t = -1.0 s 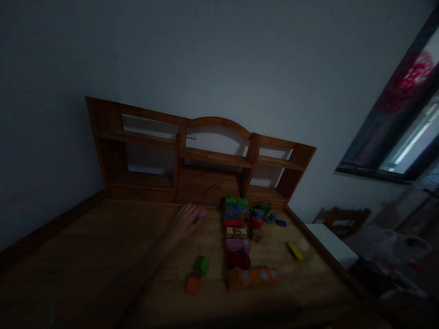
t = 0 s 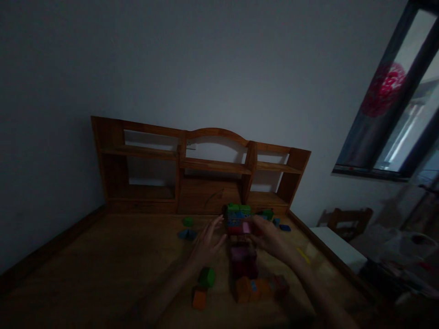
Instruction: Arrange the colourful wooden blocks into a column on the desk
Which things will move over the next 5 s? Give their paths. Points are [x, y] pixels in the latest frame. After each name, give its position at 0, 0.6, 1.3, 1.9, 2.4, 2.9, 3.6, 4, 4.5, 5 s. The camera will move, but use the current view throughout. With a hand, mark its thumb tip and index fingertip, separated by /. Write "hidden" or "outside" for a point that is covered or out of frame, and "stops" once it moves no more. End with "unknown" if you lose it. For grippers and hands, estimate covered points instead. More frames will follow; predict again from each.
small pink block: [246, 227] [262, 253] stops
left hand: [224, 236]/[222, 217] [212, 227]/[216, 219] [212, 228]/[217, 221] [213, 229]/[218, 223] stops
right hand: [251, 236]/[245, 228] [269, 261]/[261, 253] unknown

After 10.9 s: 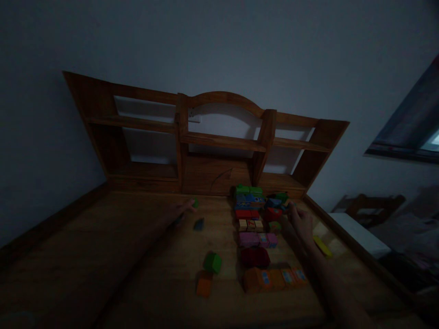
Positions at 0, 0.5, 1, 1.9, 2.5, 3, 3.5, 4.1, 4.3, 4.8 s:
blue wooden block: [199, 225] [204, 224] [210, 223] [247, 190] hidden hidden hidden hidden hidden hidden
blue triangular block: hidden hidden [196, 222] [189, 220] [192, 216] [195, 214] [210, 220] [217, 216] [216, 218] [228, 206]
right hand: [291, 204]/[285, 214] [292, 203]/[286, 214] [273, 203]/[271, 206] [249, 197]/[250, 189] [263, 202]/[261, 197] [261, 197]/[261, 194] [209, 229]/[211, 216] [215, 222]/[213, 218] [212, 225]/[210, 221] [230, 212]/[231, 202]

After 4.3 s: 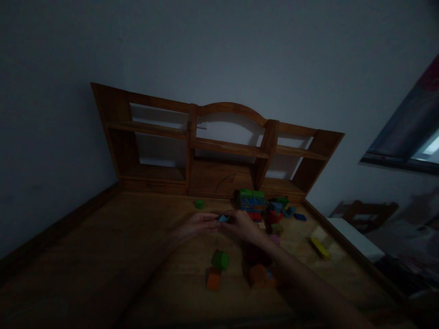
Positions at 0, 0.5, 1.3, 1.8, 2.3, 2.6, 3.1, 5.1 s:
blue triangular block: [224, 218] [236, 208] [276, 204] hidden hidden hidden hidden hidden
green wedge block: [199, 204] [199, 204] [199, 204] [199, 204] [199, 204] [202, 209] [240, 228] hidden
left hand: [217, 223]/[223, 219] [214, 219]/[219, 213] [209, 215]/[211, 215] [205, 208]/[207, 210] [201, 212]/[205, 203] [201, 212]/[204, 208] [236, 232]/[237, 228] [215, 213]/[214, 219]
right hand: [221, 225]/[218, 221] [238, 213]/[238, 204] [280, 206]/[281, 204] [291, 199]/[289, 195] [309, 255]/[305, 251] [313, 252]/[310, 247] [258, 239]/[255, 222] [305, 195]/[304, 188]

